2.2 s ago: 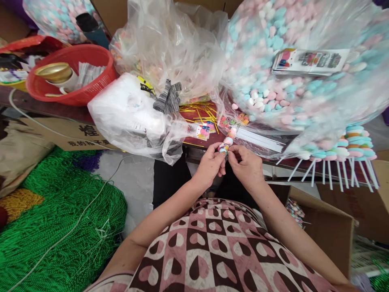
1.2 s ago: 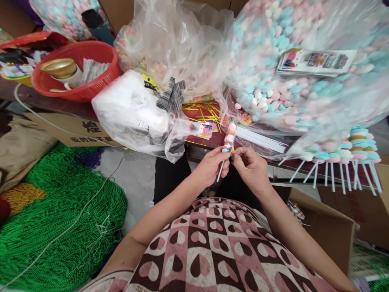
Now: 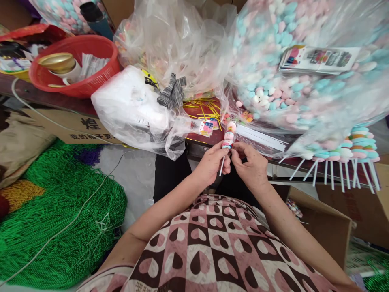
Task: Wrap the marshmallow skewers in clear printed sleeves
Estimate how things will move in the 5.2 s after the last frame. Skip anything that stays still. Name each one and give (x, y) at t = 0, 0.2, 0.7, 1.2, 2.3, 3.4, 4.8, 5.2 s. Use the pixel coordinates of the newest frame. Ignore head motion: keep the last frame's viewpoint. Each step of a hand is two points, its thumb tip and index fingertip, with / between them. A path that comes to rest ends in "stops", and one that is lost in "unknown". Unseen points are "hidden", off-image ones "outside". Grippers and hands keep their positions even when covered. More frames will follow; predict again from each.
marshmallow skewer in printed sleeve: (229, 138) (229, 139) (230, 141) (232, 141) (240, 144) (235, 143) (231, 135) (237, 132)
left hand: (231, 147)/(232, 146) (232, 149)/(234, 146) (232, 151)/(233, 144) (232, 153)/(233, 140) (235, 153)/(231, 142) (235, 154)/(231, 137) (228, 151)/(230, 154) (234, 152)/(233, 152)
right hand: (235, 150)/(231, 145) (236, 150)/(231, 146) (235, 153)/(231, 152) (240, 152)/(237, 147) (242, 156)/(240, 155) (240, 153)/(238, 155) (227, 166)/(225, 167) (241, 159)/(236, 162)

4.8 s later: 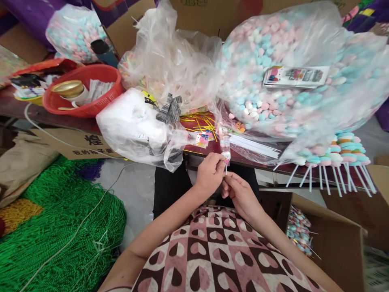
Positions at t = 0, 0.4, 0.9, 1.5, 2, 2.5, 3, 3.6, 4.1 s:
marshmallow skewer in printed sleeve: (225, 146) (230, 143) (220, 145) (214, 144) (215, 145) (216, 148) (217, 147) (237, 158) (236, 161)
left hand: (223, 161)/(226, 163) (228, 162)/(228, 162) (223, 163)/(222, 171) (228, 153)/(229, 146) (228, 161)/(228, 167) (224, 151)/(225, 149) (234, 159)/(235, 156) (240, 182)/(231, 185) (241, 175)/(234, 180)
right hand: (224, 176)/(222, 177) (236, 168)/(231, 171) (232, 170)/(225, 172) (228, 172)/(222, 175) (231, 169)/(225, 173) (230, 170)/(224, 175) (225, 169)/(223, 181) (241, 152)/(229, 149) (231, 150)/(232, 145)

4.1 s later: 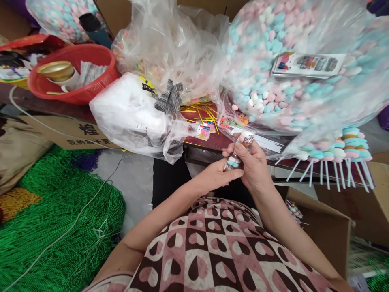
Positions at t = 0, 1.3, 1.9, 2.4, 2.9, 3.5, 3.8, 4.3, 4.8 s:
marshmallow skewer in printed sleeve: (238, 153) (199, 133) (173, 130) (176, 129) (189, 124) (196, 127) (200, 128) (215, 133) (224, 136)
gold twist tie: hidden hidden hidden (201, 118) (193, 138) (199, 141) (202, 142) (209, 149) (218, 153)
left hand: (243, 168)/(235, 173) (202, 145)/(203, 153) (180, 136)/(185, 144) (182, 135)/(187, 142) (197, 136)/(196, 144) (199, 136)/(200, 148) (202, 139)/(202, 149) (210, 148)/(212, 159) (219, 151)/(220, 162)
right hand: (235, 142)/(235, 137) (201, 126)/(199, 126) (204, 119)/(204, 118) (206, 116)/(205, 116) (199, 138)/(193, 139) (205, 144)/(199, 144) (208, 143)/(203, 145) (210, 147)/(213, 151) (218, 150)/(217, 153)

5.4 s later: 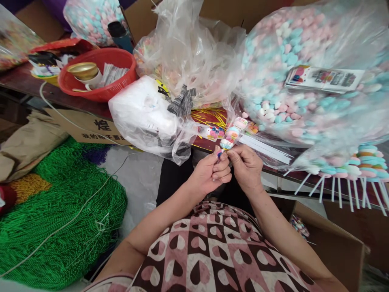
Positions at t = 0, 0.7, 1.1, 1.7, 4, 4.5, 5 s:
marshmallow skewer in printed sleeve: (232, 135) (224, 131) (246, 135) (216, 138) hidden hidden hidden
gold twist tie: (224, 151) (220, 148) (233, 145) (218, 149) hidden hidden hidden
clear printed sleeve: hidden hidden hidden hidden (215, 119) (255, 157) (245, 157)
left hand: (221, 145)/(223, 160) (222, 149)/(224, 151) (227, 150)/(231, 137) (198, 124)/(222, 147) (213, 113)/(212, 114) (255, 151)/(246, 156) (244, 158)/(233, 162)
right hand: (229, 150)/(227, 157) (223, 149)/(223, 154) (226, 145)/(229, 150) (226, 145)/(222, 152) unknown

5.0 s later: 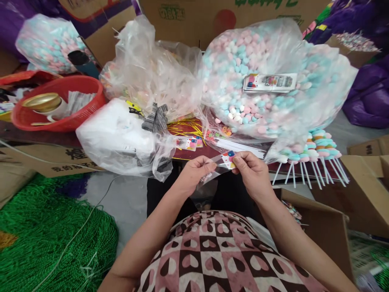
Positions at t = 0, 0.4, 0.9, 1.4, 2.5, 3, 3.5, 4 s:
clear printed sleeve: (221, 163) (222, 168) (228, 174) (239, 176) (222, 154) (222, 157) (222, 164) (224, 166)
blue, orange and pink marshmallow skewer: hidden hidden (331, 142) (331, 142) (336, 141) (282, 156) (256, 164) (257, 168)
left hand: (219, 165)/(212, 169) (219, 161)/(212, 173) (225, 167)/(219, 175) (237, 172)/(230, 179) (219, 155)/(215, 155) (216, 156)/(214, 157) (216, 162)/(217, 161) (216, 162)/(218, 161)
right hand: (233, 156)/(233, 160) (227, 161)/(229, 171) (236, 158)/(238, 173) (245, 162)/(245, 176) (347, 156)/(333, 157) (309, 174)/(301, 170) (287, 177)/(278, 173) (284, 180)/(278, 175)

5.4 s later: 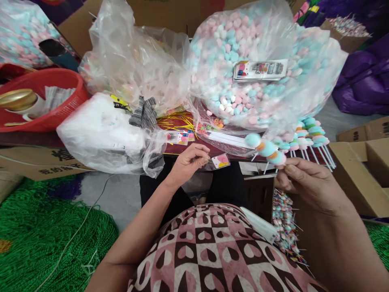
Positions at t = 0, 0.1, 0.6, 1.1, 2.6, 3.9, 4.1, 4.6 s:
clear printed sleeve: (216, 162) (219, 163) (218, 167) (218, 170) (209, 155) (222, 161) (220, 159) (224, 166)
blue, orange and pink marshmallow skewer: (267, 150) (272, 139) (221, 146) (213, 154) (253, 148) (241, 133) (259, 125) (238, 135)
left hand: (208, 160)/(210, 161) (211, 161)/(213, 162) (217, 163)/(217, 165) (220, 164)/(219, 166) (196, 152)/(199, 153) (210, 158)/(211, 160) (207, 159)/(208, 161) (210, 163)/(212, 165)
right hand: (281, 167)/(273, 167) (274, 165)/(269, 163) (238, 164)/(232, 165) (230, 167)/(224, 169) (266, 166)/(259, 165) (247, 158)/(241, 157) (251, 153)/(249, 153) (233, 160)/(233, 161)

